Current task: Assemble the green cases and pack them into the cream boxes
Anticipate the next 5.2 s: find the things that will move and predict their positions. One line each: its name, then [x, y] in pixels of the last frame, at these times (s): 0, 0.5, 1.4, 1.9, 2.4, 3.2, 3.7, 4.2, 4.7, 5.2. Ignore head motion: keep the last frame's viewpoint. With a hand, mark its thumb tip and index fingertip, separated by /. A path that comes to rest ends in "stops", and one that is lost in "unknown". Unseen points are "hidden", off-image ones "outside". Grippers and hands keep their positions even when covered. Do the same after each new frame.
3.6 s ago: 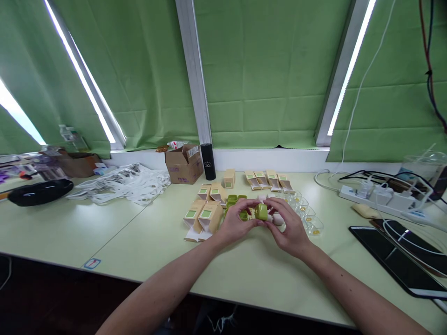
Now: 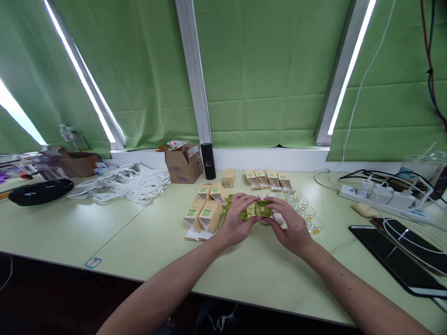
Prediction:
green case lid: [263, 209] [262, 211] [262, 210] [262, 210] [261, 211] [263, 214] [254, 199] [245, 194] stops
pale pink cube insert: [279, 219] [279, 219] [279, 219] [279, 219] [279, 219] [279, 219] [279, 219] [278, 218] [277, 214] [275, 202]
left hand: [262, 217]/[262, 201] [260, 217]/[262, 203] [260, 217]/[262, 202] [261, 215]/[262, 200] [255, 206]/[256, 220] [258, 219]/[269, 207] [253, 206]/[253, 193] [244, 199]/[245, 192] [244, 199]/[245, 191] [247, 201]/[245, 190]
right hand: [268, 217]/[265, 208] [268, 218]/[259, 210] [269, 218]/[259, 213] [268, 219]/[264, 203] [269, 218]/[261, 205] [265, 216]/[261, 203] [279, 205]/[274, 198] [284, 219]/[276, 211] [285, 217]/[279, 212] [279, 202]/[274, 199]

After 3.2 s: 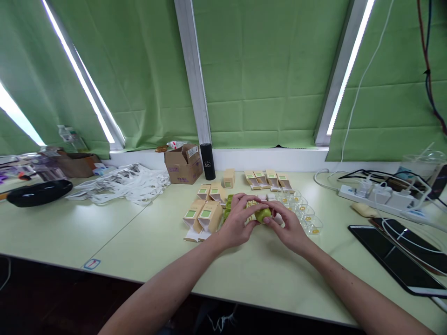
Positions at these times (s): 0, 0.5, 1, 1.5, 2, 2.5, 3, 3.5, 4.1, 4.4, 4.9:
green case lid: [263, 214] [253, 199] [245, 195] [245, 195] [247, 196] [250, 199] [251, 200] [248, 195] [250, 200] stops
pale pink cube insert: [278, 219] [278, 219] [277, 218] [276, 214] [274, 202] [270, 205] [268, 202] [258, 192] [258, 199] stops
left hand: [257, 219]/[268, 207] [253, 207]/[253, 193] [243, 200]/[244, 192] [244, 200]/[244, 192] [246, 202]/[244, 191] [249, 204]/[248, 193] [250, 202]/[250, 193] [246, 198]/[247, 191] [252, 202]/[250, 193] [255, 205]/[250, 198] [256, 207]/[252, 195]
right hand: [265, 216]/[260, 204] [278, 205]/[274, 198] [284, 219]/[276, 211] [284, 217]/[278, 212] [279, 202]/[273, 199] [273, 208]/[270, 201] [267, 207]/[266, 194] [259, 192]/[258, 188] [257, 198]/[257, 196] stops

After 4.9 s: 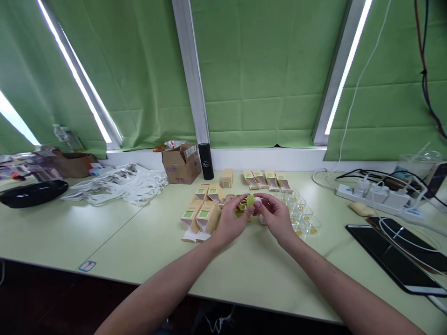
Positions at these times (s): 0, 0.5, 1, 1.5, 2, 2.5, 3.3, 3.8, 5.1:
right hand: [254, 201]/[254, 197] [256, 202]/[258, 201] [256, 211]/[251, 197] [259, 210]/[249, 200] [258, 209]/[248, 198] [258, 211]/[249, 198] [257, 212]/[248, 200] [256, 210]/[257, 195] [266, 199]/[256, 198]

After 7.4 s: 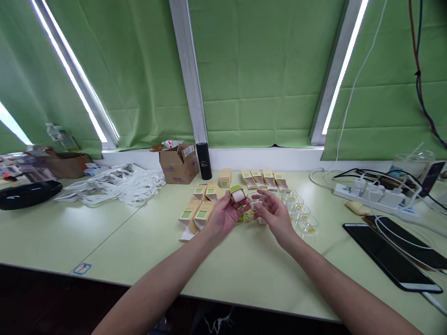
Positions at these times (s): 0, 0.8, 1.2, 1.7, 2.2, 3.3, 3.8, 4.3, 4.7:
green case lid: [236, 190] [234, 190] [237, 190] [244, 195] [246, 197] [254, 198] stops
small yellow loop clip: hidden [227, 187] [230, 188] [239, 192] [241, 192] [255, 199] [255, 202] hidden hidden
pale pink cube insert: [238, 195] [237, 193] [240, 194] [248, 200] [249, 202] [254, 205] stops
clear plastic case cup: [258, 204] [251, 208] [252, 207] [248, 211] [249, 211] [254, 205] stops
left hand: [230, 189]/[240, 192] [230, 191]/[232, 193] [232, 192]/[234, 195] [240, 197]/[245, 195] [243, 199]/[247, 192] [256, 211]/[248, 196] [254, 208]/[249, 195] [253, 209]/[248, 196] [249, 208]/[245, 196]
right hand: [256, 203]/[258, 192] [252, 215]/[252, 199] [261, 203]/[251, 204] [254, 210]/[248, 205] [254, 210]/[249, 204] [257, 205]/[260, 191] [255, 208]/[257, 193] [255, 208]/[255, 189] [264, 201]/[261, 194]

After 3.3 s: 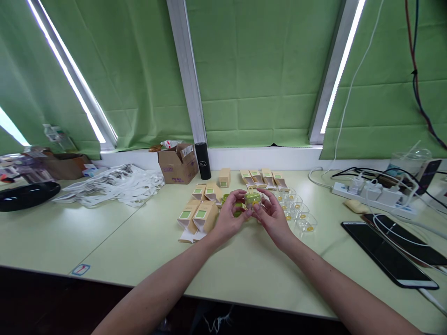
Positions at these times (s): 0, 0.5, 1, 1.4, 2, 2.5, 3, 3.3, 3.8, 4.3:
green case lid: [252, 197] [252, 199] [251, 198] [254, 197] [258, 196] [251, 202] [255, 221] [254, 223] stops
clear plastic case cup: [252, 204] [252, 202] [251, 201] [254, 201] [258, 199] [254, 204] [255, 226] [254, 229] [254, 232] [254, 234]
left hand: [254, 210]/[247, 195] [252, 207]/[248, 195] [251, 208]/[246, 195] [247, 207]/[243, 195] [242, 200]/[243, 205] [253, 212]/[249, 196] [259, 233]/[259, 216] [259, 237]/[261, 222] [259, 240]/[261, 221] [242, 196]/[245, 192]
right hand: [255, 205]/[258, 190] [253, 208]/[255, 192] [253, 207]/[253, 189] [262, 200]/[259, 193] [268, 196]/[266, 193] [257, 214]/[263, 193] [274, 207]/[277, 190] [274, 207]/[276, 191] [271, 206]/[271, 194] [271, 203]/[271, 194]

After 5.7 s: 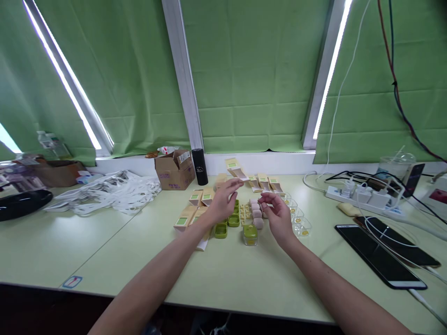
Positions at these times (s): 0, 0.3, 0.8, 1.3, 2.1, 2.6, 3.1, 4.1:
cream box with green label: [235, 170] [262, 184] [263, 190] [248, 210] [246, 206] [242, 198] [243, 201] [245, 204]
left hand: [236, 192]/[246, 185] [236, 215]/[251, 212] [241, 205]/[240, 190] [232, 210]/[239, 205] [240, 217]/[235, 197] [235, 207]/[227, 190] [239, 211]/[239, 198] [240, 210]/[241, 198]
right hand: [262, 202]/[262, 196] [263, 196]/[261, 191] [256, 204]/[259, 193] [256, 215]/[256, 198] [250, 216]/[250, 197] [250, 214]/[257, 193] [253, 210]/[248, 198] [252, 210]/[249, 198]

